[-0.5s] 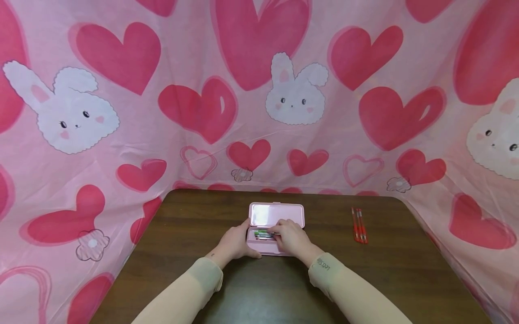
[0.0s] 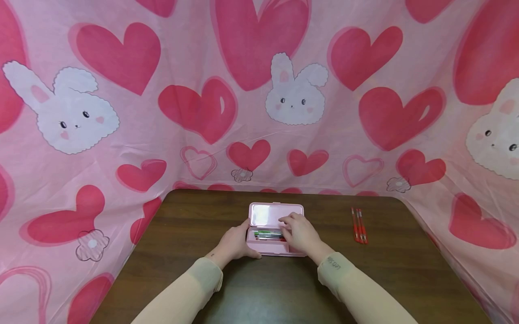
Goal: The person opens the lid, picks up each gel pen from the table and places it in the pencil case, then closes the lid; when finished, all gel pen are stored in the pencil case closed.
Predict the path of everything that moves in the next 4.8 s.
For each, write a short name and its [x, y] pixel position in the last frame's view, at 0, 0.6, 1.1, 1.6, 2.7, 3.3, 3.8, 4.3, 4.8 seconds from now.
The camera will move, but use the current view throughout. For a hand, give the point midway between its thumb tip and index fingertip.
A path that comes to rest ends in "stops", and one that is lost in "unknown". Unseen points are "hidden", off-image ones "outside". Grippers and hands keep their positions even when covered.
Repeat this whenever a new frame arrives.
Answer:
red gel pen: [363, 226] [363, 226] hidden hidden [362, 225] [362, 225] [352, 216] [329, 211] [307, 212]
right hand: [279, 229] [314, 217] [338, 216] [361, 223] [366, 239] [367, 238] [361, 227] [338, 220] [316, 220]

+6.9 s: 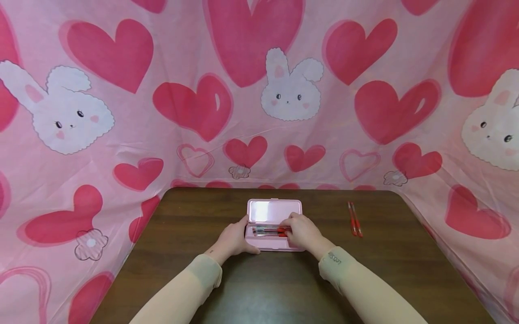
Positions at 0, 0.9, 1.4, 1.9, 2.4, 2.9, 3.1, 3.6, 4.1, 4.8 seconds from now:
red gel pen: [357, 220] [357, 220] [357, 220] [357, 220] [357, 220] [357, 220] [357, 220] [357, 220] [356, 218] [333, 207]
right hand: [282, 234] [297, 224] [318, 217] [335, 220] [347, 223] [353, 226] [359, 226] [362, 231] [364, 235] [343, 219]

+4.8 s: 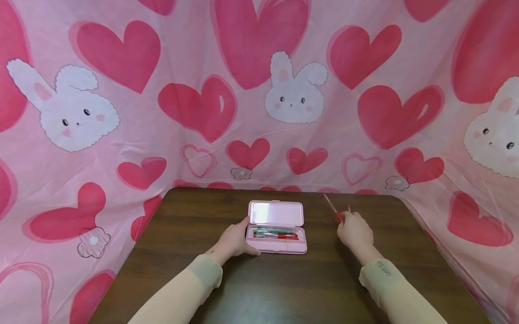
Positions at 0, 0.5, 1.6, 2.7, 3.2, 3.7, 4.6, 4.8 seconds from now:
red gel pen: [335, 210] [315, 207] [275, 223] [274, 234] stops
right hand: [344, 222] [325, 217] [288, 232] [284, 238] [291, 232] [310, 224] [340, 219] [346, 221]

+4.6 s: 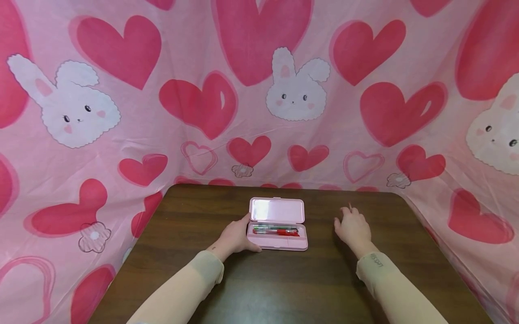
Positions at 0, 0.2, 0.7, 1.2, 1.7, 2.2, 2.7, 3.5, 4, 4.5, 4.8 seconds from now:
red gel pen: hidden hidden [354, 218] [353, 218] [346, 212] [328, 206] [313, 209] [289, 213] [280, 219] [276, 222] [275, 224]
right hand: [341, 217] [346, 218] [355, 224] [360, 230] [353, 223] [336, 216] [322, 216] [300, 220] [291, 224] [285, 227] [283, 229]

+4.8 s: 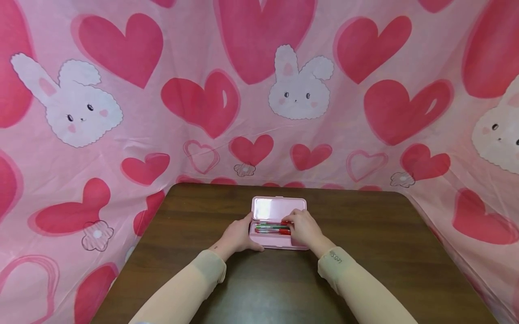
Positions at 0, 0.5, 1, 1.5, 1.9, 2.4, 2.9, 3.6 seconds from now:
pink pencil case with hinged lid: [279, 223] [279, 223] [279, 223] [278, 223] [279, 222] [279, 224] [279, 229] [278, 234]
right hand: [285, 228] [284, 227] [294, 195] [300, 196] [299, 197] [299, 200] [299, 212] [296, 238]

